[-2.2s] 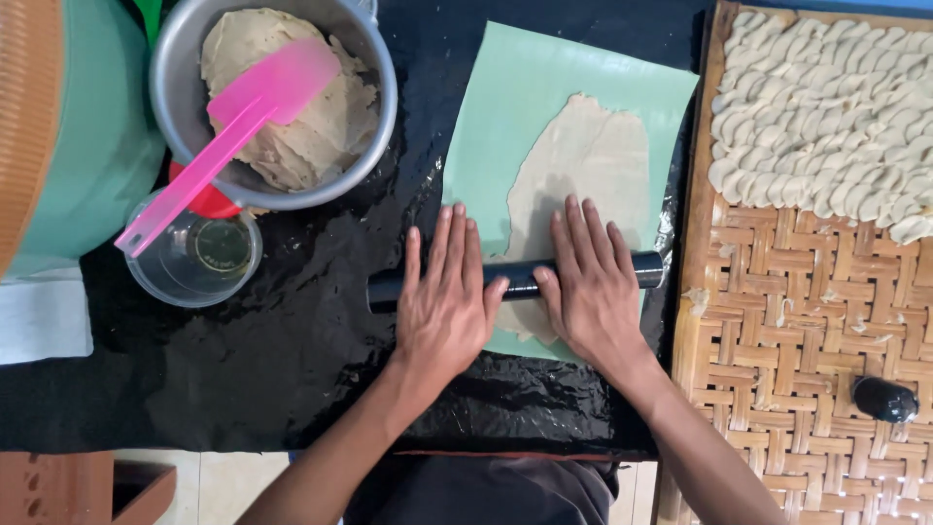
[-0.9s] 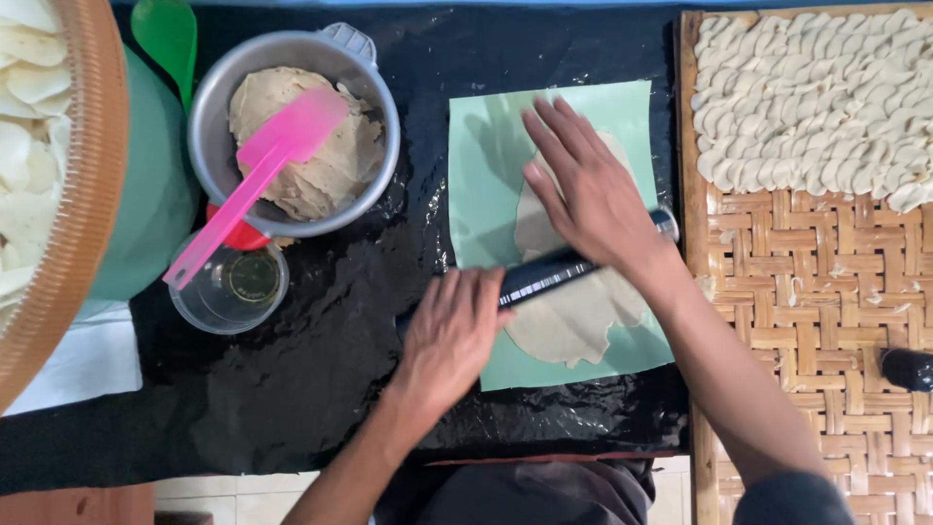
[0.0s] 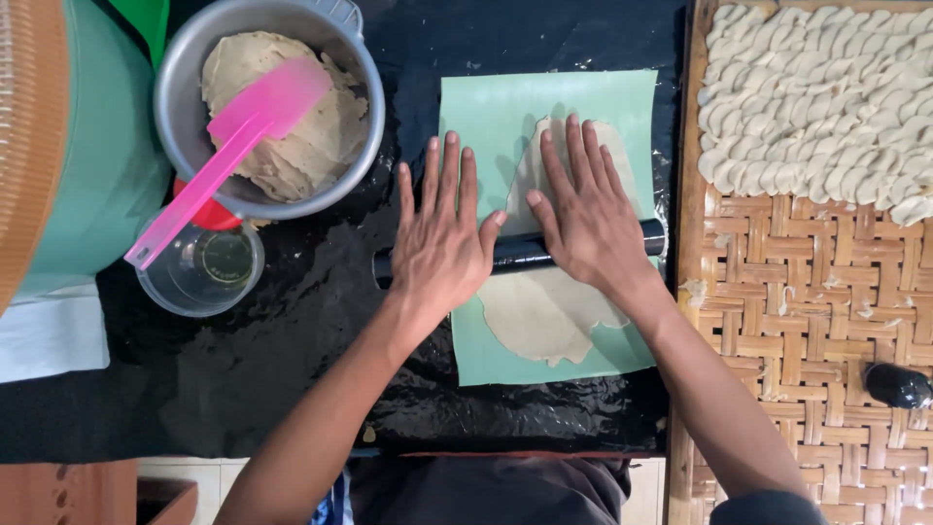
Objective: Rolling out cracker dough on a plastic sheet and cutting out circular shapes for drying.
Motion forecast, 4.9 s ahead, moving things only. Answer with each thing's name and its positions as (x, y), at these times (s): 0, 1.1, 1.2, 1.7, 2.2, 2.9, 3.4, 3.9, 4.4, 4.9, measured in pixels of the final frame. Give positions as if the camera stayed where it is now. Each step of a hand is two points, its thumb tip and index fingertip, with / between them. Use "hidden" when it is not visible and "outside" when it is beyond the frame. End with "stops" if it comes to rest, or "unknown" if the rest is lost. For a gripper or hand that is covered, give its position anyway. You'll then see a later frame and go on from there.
black rolling pin: (519, 252) (503, 235) (501, 229) (491, 221) (503, 248) (487, 210) (501, 207) stops
pink spatula: (233, 152) (233, 152) (233, 152) (233, 152) (233, 152) (233, 152) (237, 164) (221, 163) (279, 115) (288, 149)
left hand: (500, 217)/(465, 153) (513, 184)/(466, 124) (504, 183)/(456, 126) (493, 248)/(471, 196) (493, 273)/(475, 234) (265, 184)/(216, 136) (239, 175)/(226, 163) (230, 162)/(242, 172) (308, 91)/(306, 103) (328, 105)/(310, 130)
right hand: (532, 200)/(551, 137) (528, 142)/(554, 73) (527, 117)/(555, 50) (599, 172)/(591, 139) (531, 216)/(539, 155) (487, 152)/(506, 78) (378, 162)/(392, 97) (364, 148)/(396, 81) (369, 142)/(410, 69) (370, 146)/(414, 78)

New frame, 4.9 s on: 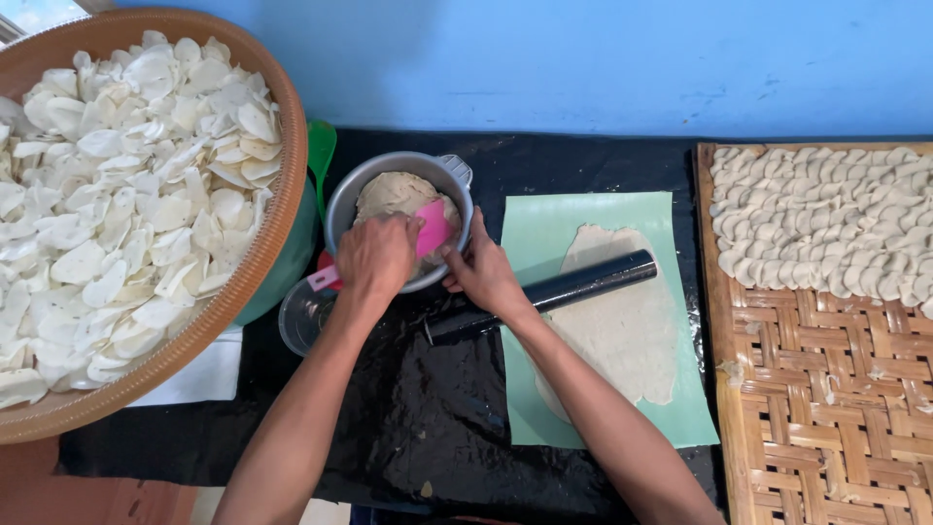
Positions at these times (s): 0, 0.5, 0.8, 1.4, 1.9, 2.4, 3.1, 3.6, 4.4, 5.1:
black rolling pin: (541, 298) (541, 298) (537, 315) (566, 367) (569, 366) (572, 369) (571, 372) (566, 360) (555, 346) (558, 322)
pink spatula: (386, 249) (397, 258) (419, 317) (463, 339) (449, 336) (456, 343) (369, 254) (362, 249) stops
small lump of dough: hidden (452, 197) (458, 253) (533, 315) (530, 320) (536, 325) (534, 322) (534, 322) (534, 322) hidden
left hand: (421, 221)/(404, 238) (403, 240)/(389, 259) (418, 310)/(415, 325) (465, 354)/(485, 316) (443, 352)/(488, 319) (462, 356)/(503, 318) (406, 272)/(406, 235) (521, 387)/(521, 342) (494, 376)/(516, 330) (539, 307)/(514, 261)
right hand: (445, 250)/(479, 208) (466, 274)/(493, 231) (545, 343)/(553, 294) (602, 379)/(578, 341) (604, 380)/(586, 344) (601, 380)/(587, 345) (602, 386)/(584, 342) (593, 352)/(596, 324) (589, 380)/(600, 332) (574, 302)/(593, 258)

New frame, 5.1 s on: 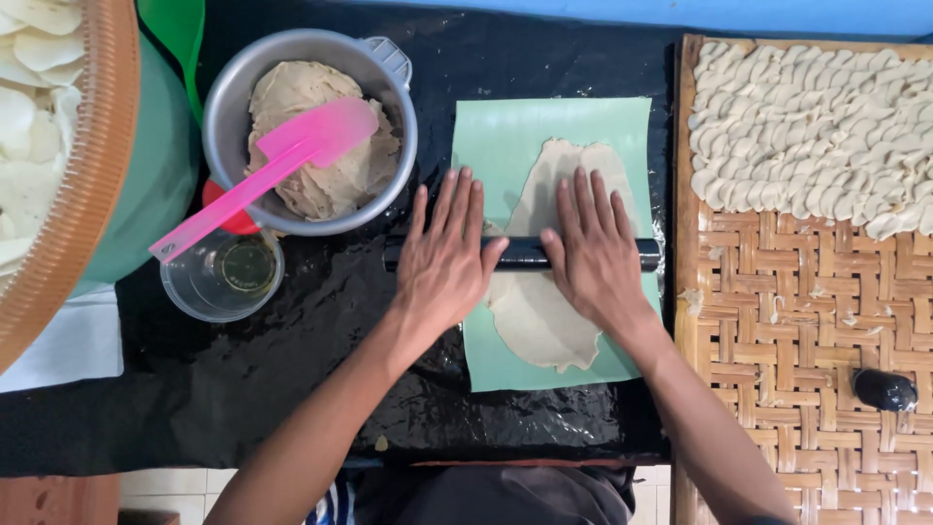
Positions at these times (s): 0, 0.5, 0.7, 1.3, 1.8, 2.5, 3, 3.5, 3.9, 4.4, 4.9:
black rolling pin: (522, 254) (523, 229) (525, 241) (540, 292) (543, 243) (546, 261) (545, 203) (546, 188) (545, 234) (543, 298) (543, 343)
left hand: (504, 241)/(472, 183) (500, 201)/(475, 162) (491, 271)/(487, 224) (500, 322)/(500, 282) (515, 212)/(496, 154) (502, 278)/(489, 224) (523, 143)/(488, 76) (495, 209)/(500, 162) (492, 260)/(489, 218) (512, 341)/(478, 263) (503, 415)/(486, 370)
right hand: (544, 234)/(567, 179) (535, 142)/(556, 91) (538, 145)/(552, 113) (550, 309)/(563, 261) (541, 204)/(560, 149) (535, 278)/(556, 225) (542, 143)/(561, 93) (581, 66)/(593, 42) (578, 219)/(589, 191) (564, 301)/(592, 243) (566, 396)/(581, 345)

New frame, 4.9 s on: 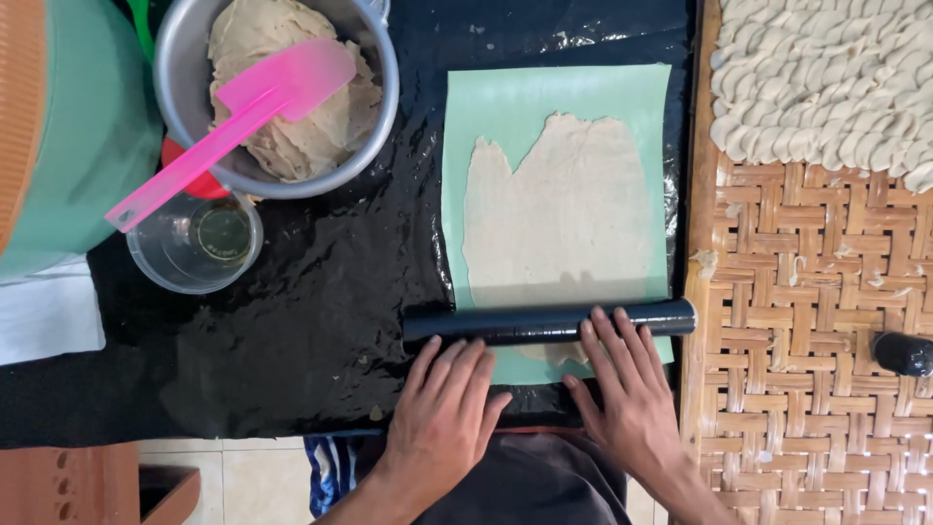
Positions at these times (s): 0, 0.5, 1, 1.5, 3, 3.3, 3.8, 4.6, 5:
black rolling pin: (548, 324) (558, 320) (547, 254) (546, 188) (535, 153) (520, 218) (522, 196) (542, 111) (462, 130)
left hand: (506, 400)/(487, 353) (492, 361)/(489, 293) (479, 277)/(485, 233) (515, 156)/(484, 86) (508, 186)/(503, 140) (503, 250)/(494, 205) (530, 204)/(504, 133) (512, 165)/(487, 115) (473, 170)/(440, 129)
right hand: (573, 377)/(589, 325) (595, 334)/(607, 300) (585, 279)/(601, 225) (578, 151)/(602, 93) (620, 83)/(629, 114) (616, 192)/(630, 149) (597, 167)/(629, 109) (737, 167)/(799, 127) (895, 348)/outside

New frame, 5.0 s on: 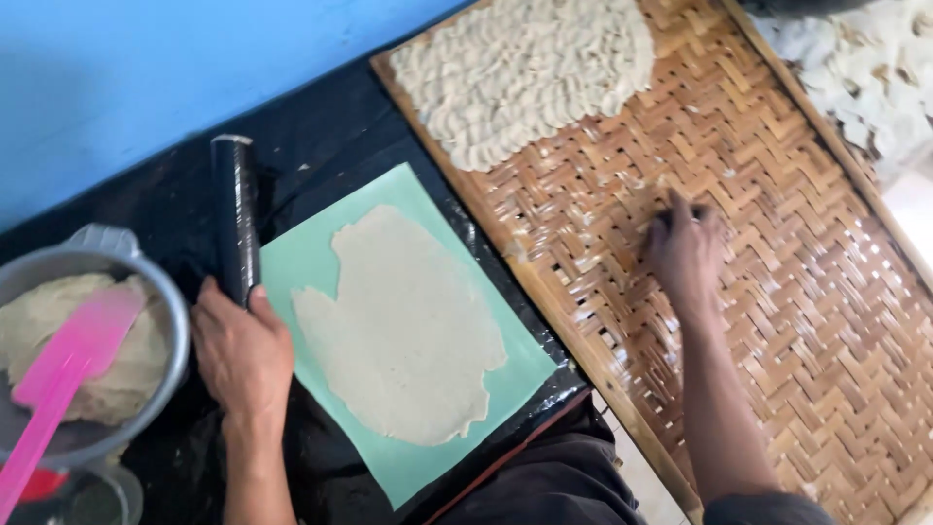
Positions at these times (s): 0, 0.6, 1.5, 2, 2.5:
small black round cutter: (671, 229) (420, 251) (297, 327) (300, 316) (320, 316)
left hand: (264, 290)/(213, 276) (246, 293)/(193, 251) (253, 299)/(228, 252) (259, 301)/(238, 254) (259, 298)/(253, 261)
right hand: (653, 220)/(675, 187) (396, 257)/(426, 244) (307, 339)/(328, 308) (314, 333)/(324, 296) (335, 330)/(340, 288)

